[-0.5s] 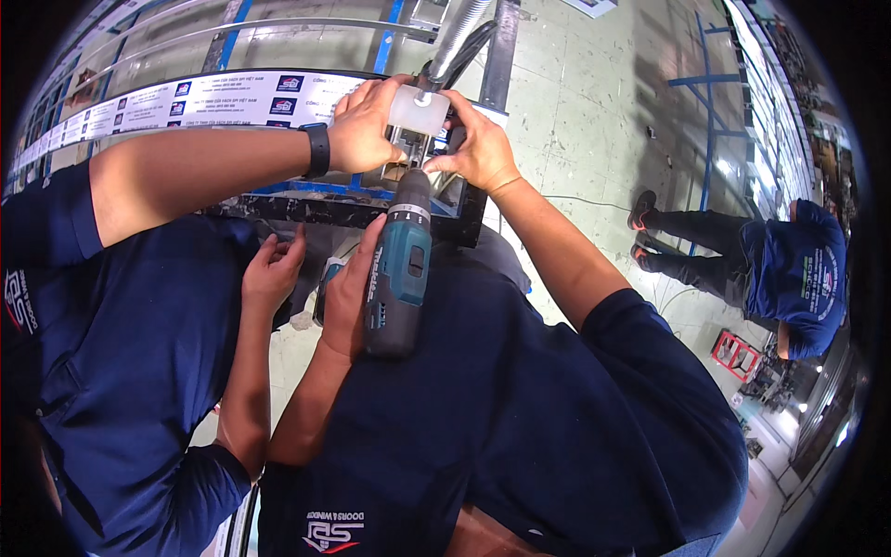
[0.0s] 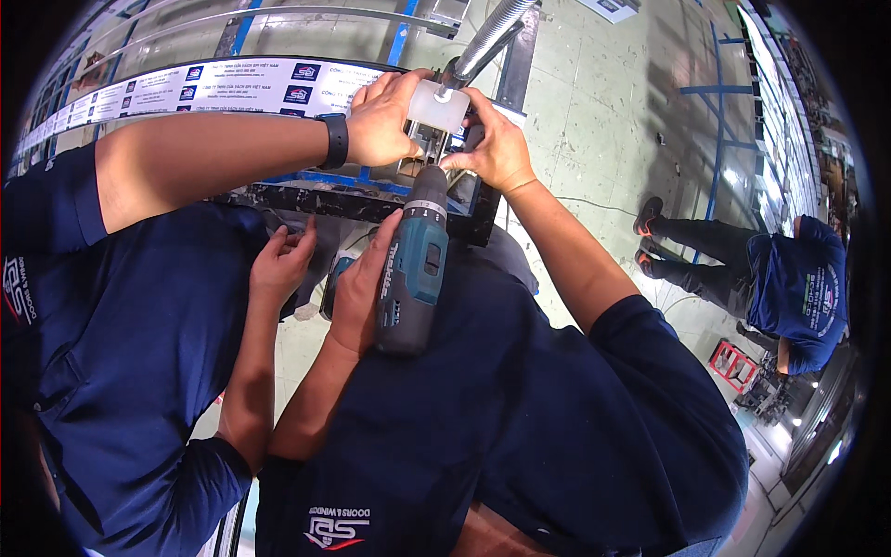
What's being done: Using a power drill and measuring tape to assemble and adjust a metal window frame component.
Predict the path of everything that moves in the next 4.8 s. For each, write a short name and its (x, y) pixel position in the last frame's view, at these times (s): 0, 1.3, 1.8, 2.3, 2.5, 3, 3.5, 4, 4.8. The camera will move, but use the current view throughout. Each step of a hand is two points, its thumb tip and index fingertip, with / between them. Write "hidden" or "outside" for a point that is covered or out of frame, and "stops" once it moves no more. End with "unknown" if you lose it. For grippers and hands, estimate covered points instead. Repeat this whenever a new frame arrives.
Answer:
right hand: (439, 174)/(464, 93) (438, 175)/(464, 95) (439, 174)/(465, 95) (439, 174)/(464, 93) (438, 176)/(468, 92) (439, 174)/(465, 93) (439, 176)/(467, 92) (439, 176)/(467, 92) (440, 151)/(468, 90)

